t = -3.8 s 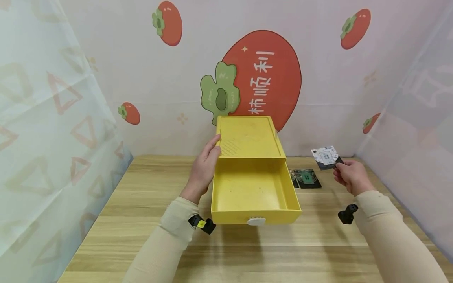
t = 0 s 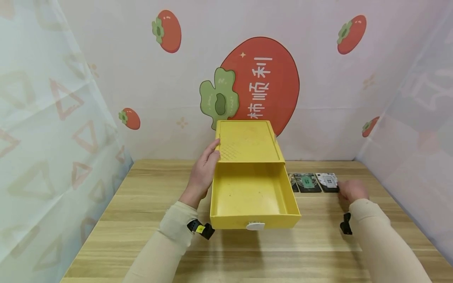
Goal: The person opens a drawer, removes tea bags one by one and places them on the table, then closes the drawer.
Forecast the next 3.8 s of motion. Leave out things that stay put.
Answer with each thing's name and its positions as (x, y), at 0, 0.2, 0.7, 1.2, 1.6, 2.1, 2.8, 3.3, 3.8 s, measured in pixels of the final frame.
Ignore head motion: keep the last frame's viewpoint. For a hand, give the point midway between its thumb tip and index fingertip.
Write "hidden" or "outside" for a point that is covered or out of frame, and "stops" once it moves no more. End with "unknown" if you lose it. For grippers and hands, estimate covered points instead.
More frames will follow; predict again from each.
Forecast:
right hand: (340, 190) (340, 173) (320, 143) (297, 146) (276, 175) (254, 220) (251, 230) (252, 227) (250, 211)

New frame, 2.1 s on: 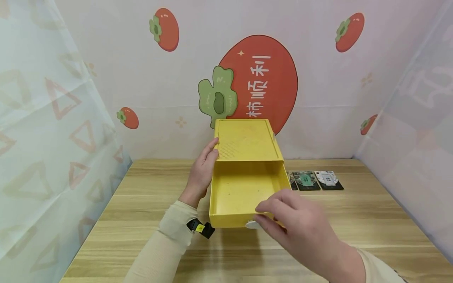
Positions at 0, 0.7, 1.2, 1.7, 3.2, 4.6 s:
yellow drawer with white handle: (253, 196) (253, 196) (252, 196) (252, 188) (250, 175) (248, 170)
right hand: (253, 219) (250, 229) (251, 226) (249, 209) (243, 182) (242, 175)

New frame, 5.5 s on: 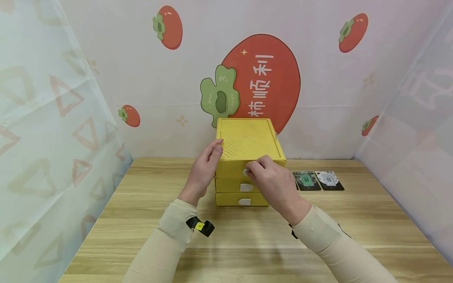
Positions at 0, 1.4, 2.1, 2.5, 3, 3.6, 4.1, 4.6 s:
yellow drawer with white handle: (245, 186) (244, 186) (245, 188) (246, 190) (248, 192) (249, 196) (250, 199) (251, 202)
right hand: (244, 173) (241, 187) (242, 191) (244, 195) (243, 201) (244, 208) (245, 215) (247, 221)

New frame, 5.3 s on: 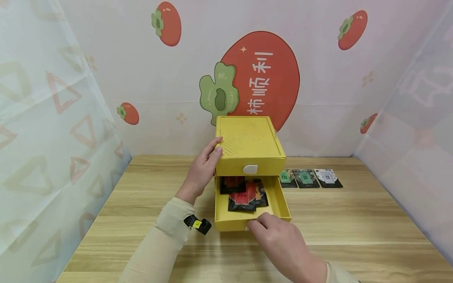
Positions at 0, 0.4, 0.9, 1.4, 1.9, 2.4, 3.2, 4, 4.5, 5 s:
right hand: (249, 230) (250, 235) (251, 239) (250, 246) (249, 248) (248, 249) (243, 245) (248, 194) (244, 196) (237, 194)

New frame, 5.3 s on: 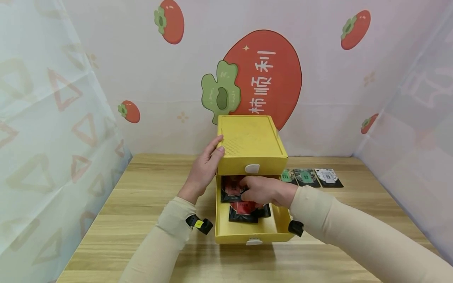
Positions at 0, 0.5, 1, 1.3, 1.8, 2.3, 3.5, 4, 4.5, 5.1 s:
pink and black tea bag: (233, 189) (230, 189) (230, 191) (230, 193) (232, 193) (241, 198) (271, 183) (301, 150) (310, 156) (297, 178)
right hand: (235, 195) (233, 196) (232, 194) (232, 196) (235, 197) (245, 197) (279, 178) (310, 151) (315, 157) (302, 179)

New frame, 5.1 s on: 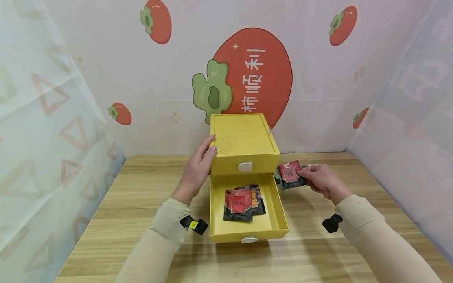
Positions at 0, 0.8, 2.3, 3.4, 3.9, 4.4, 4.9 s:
pink and black tea bag: (290, 175) (286, 190) (288, 195) stops
right hand: (296, 175) (291, 192) (295, 201) (296, 199) (296, 196) (292, 177) (284, 171)

